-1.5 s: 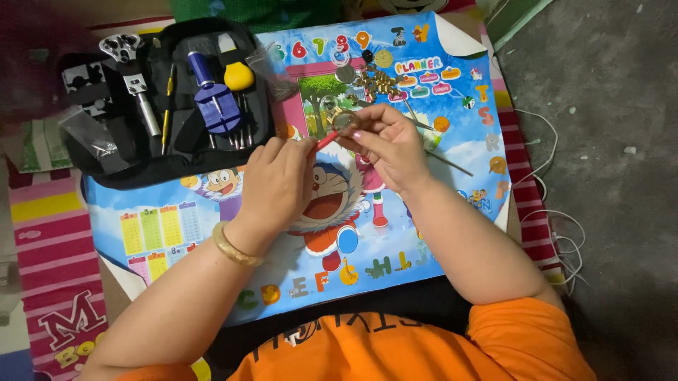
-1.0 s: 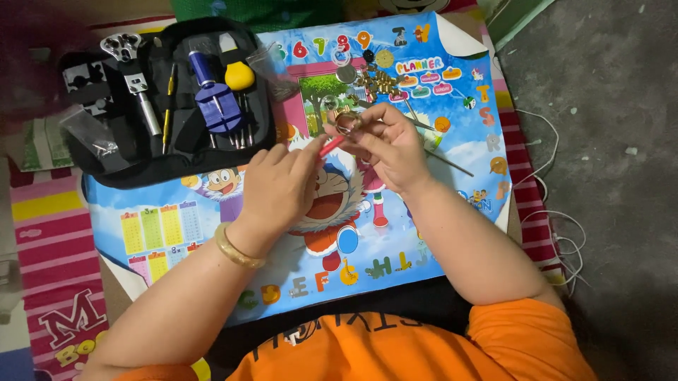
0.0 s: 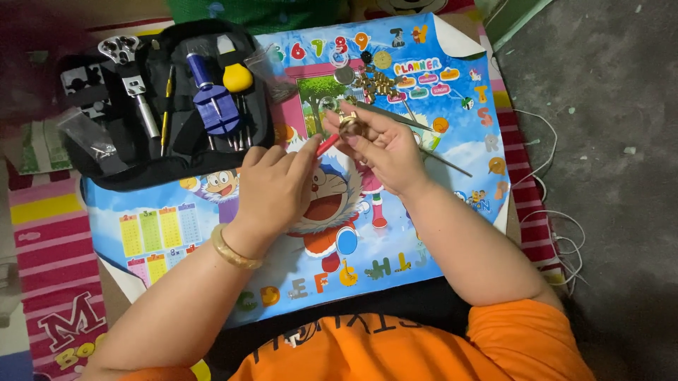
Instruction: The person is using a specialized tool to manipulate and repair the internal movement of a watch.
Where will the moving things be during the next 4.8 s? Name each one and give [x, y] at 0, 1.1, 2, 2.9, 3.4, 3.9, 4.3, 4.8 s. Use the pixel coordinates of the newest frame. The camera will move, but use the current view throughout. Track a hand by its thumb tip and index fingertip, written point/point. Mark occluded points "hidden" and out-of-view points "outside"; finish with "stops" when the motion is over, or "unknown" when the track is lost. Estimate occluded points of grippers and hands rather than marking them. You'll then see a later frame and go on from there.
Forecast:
red-handled pry tool: [326, 145] [333, 154] [317, 146] [315, 146] [317, 147] [322, 151] [314, 145] [309, 142]
left hand: [312, 161]/[319, 139] [317, 175]/[322, 153] [309, 164]/[312, 149] [309, 160]/[311, 148] [312, 163]/[314, 150] [315, 172]/[316, 159] [308, 166]/[306, 154] [307, 158]/[303, 146]
right hand: [344, 138]/[339, 105] [340, 146]/[337, 106] [359, 126]/[353, 130] [365, 122]/[358, 125] [356, 128]/[346, 133] [346, 136]/[336, 131] stops

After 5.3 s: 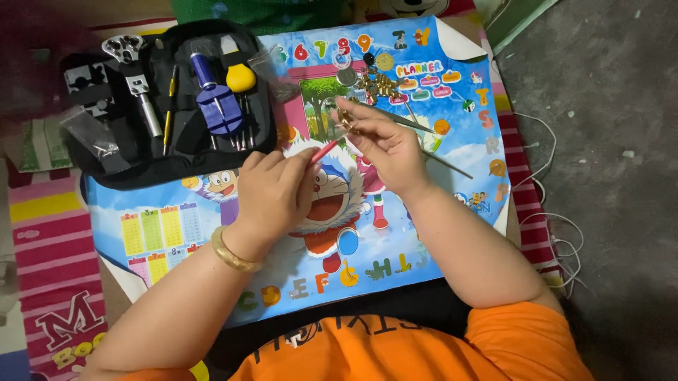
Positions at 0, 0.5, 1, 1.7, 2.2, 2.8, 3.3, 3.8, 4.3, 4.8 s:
gold watch case: [345, 120] [348, 121] [347, 122] [342, 135] [352, 133] [349, 139] [351, 135] [351, 132] stops
right hand: [343, 139]/[339, 132] [347, 137]/[342, 129] [347, 141]/[341, 130] [340, 149]/[349, 131] [351, 137]/[360, 117] [360, 134]/[341, 120] [364, 128]/[350, 116] [358, 131]/[352, 113] [355, 134]/[349, 115] [352, 138]/[346, 117]

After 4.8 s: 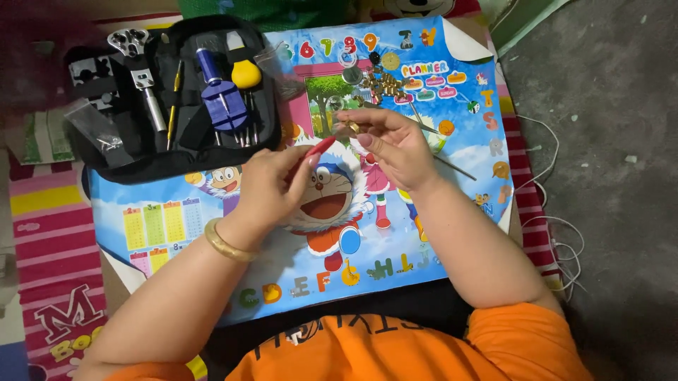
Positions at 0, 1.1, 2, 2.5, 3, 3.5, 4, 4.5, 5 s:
red-handled pry tool: [320, 147] [327, 151] [324, 149] [327, 152] [316, 144] [321, 146] [330, 146] [335, 153] [337, 154]
left hand: [319, 160]/[318, 150] [317, 157]/[333, 162] [322, 163]/[319, 150] [321, 160]/[327, 155] [312, 157]/[313, 148] [314, 159]/[318, 143] [315, 158]/[322, 143] [322, 162]/[328, 150] [321, 165]/[329, 154]
right hand: [357, 137]/[350, 116] [356, 138]/[347, 115] [356, 135]/[345, 119] [375, 118]/[355, 105] [350, 139]/[342, 106] [343, 146]/[344, 109] [338, 150]/[338, 113] [344, 149]/[337, 115] [344, 151]/[336, 115]

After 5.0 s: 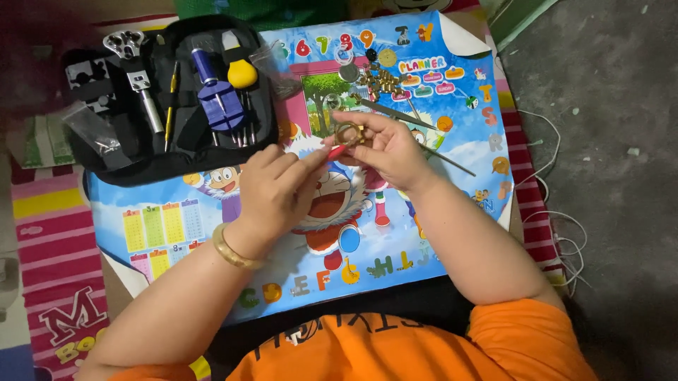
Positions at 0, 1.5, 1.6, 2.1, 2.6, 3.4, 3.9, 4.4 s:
red-handled pry tool: [334, 153] [322, 143] [311, 138] [320, 146] [304, 136] [312, 141] stops
gold watch case: [349, 134] [349, 135] [351, 135] [344, 146] [338, 151] [351, 161] [353, 166] [351, 140]
left hand: [318, 165]/[325, 153] [312, 154]/[316, 141] [301, 147]/[305, 135] [311, 158]/[313, 142] [297, 148]/[298, 133] [305, 153]/[303, 137] [303, 152]/[301, 134] [305, 156]/[307, 137]
right hand: [341, 150]/[333, 114] [341, 151]/[334, 115] [343, 151]/[336, 113] [356, 130]/[349, 117] [331, 164]/[332, 153] [337, 173]/[339, 160] [337, 149]/[344, 149] [341, 150]/[337, 122]

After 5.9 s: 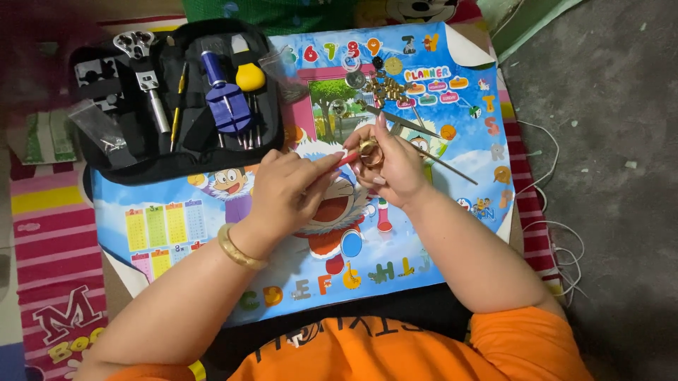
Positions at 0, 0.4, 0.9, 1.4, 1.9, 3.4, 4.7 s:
red-handled pry tool: [347, 159] [340, 155] [347, 157] [346, 159] [350, 164] [329, 154] [320, 146]
gold watch case: [370, 153] [370, 154] [371, 156] [369, 157] [370, 156] [359, 145] [364, 136]
left hand: [334, 172]/[340, 156] [327, 167]/[332, 152] [329, 172]/[339, 156] [330, 173]/[339, 159] [329, 175]/[342, 162] [320, 166]/[325, 148] [310, 157]/[313, 144]
right hand: [383, 116]/[350, 143] [389, 115]/[344, 149] [398, 114]/[343, 152] [394, 116]/[341, 151] [394, 115]/[344, 150] [356, 146]/[346, 123] [380, 117]/[372, 128]

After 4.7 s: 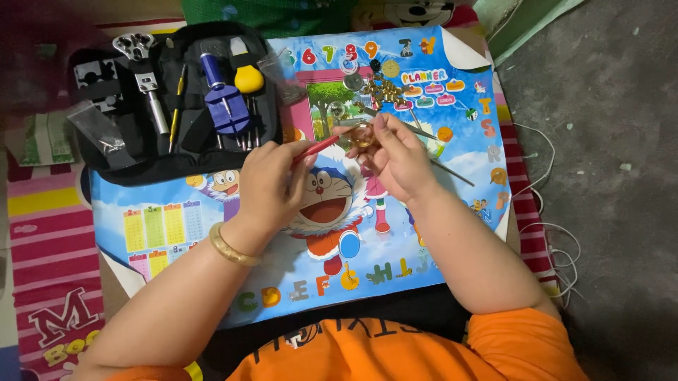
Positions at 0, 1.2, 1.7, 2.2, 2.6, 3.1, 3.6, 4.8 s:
red-handled pry tool: [319, 147] [330, 157] [330, 156] [324, 151] [327, 154] [323, 149] [328, 152] [328, 151]
gold watch case: [362, 138] [361, 143] [362, 147] [356, 152] [362, 143] [364, 145] [368, 142] [360, 131]
left hand: [308, 158]/[311, 145] [318, 170]/[321, 154] [320, 167]/[322, 154] [317, 164]/[316, 152] [320, 166]/[319, 155] [315, 162]/[314, 154] [318, 165]/[319, 154] [317, 169]/[316, 158]
right hand: [378, 119]/[370, 130] [383, 123]/[344, 132] [378, 133]/[340, 140] [364, 133]/[346, 129] [376, 119]/[346, 116] [348, 154]/[340, 129] [351, 148]/[342, 125] [368, 127]/[350, 110]

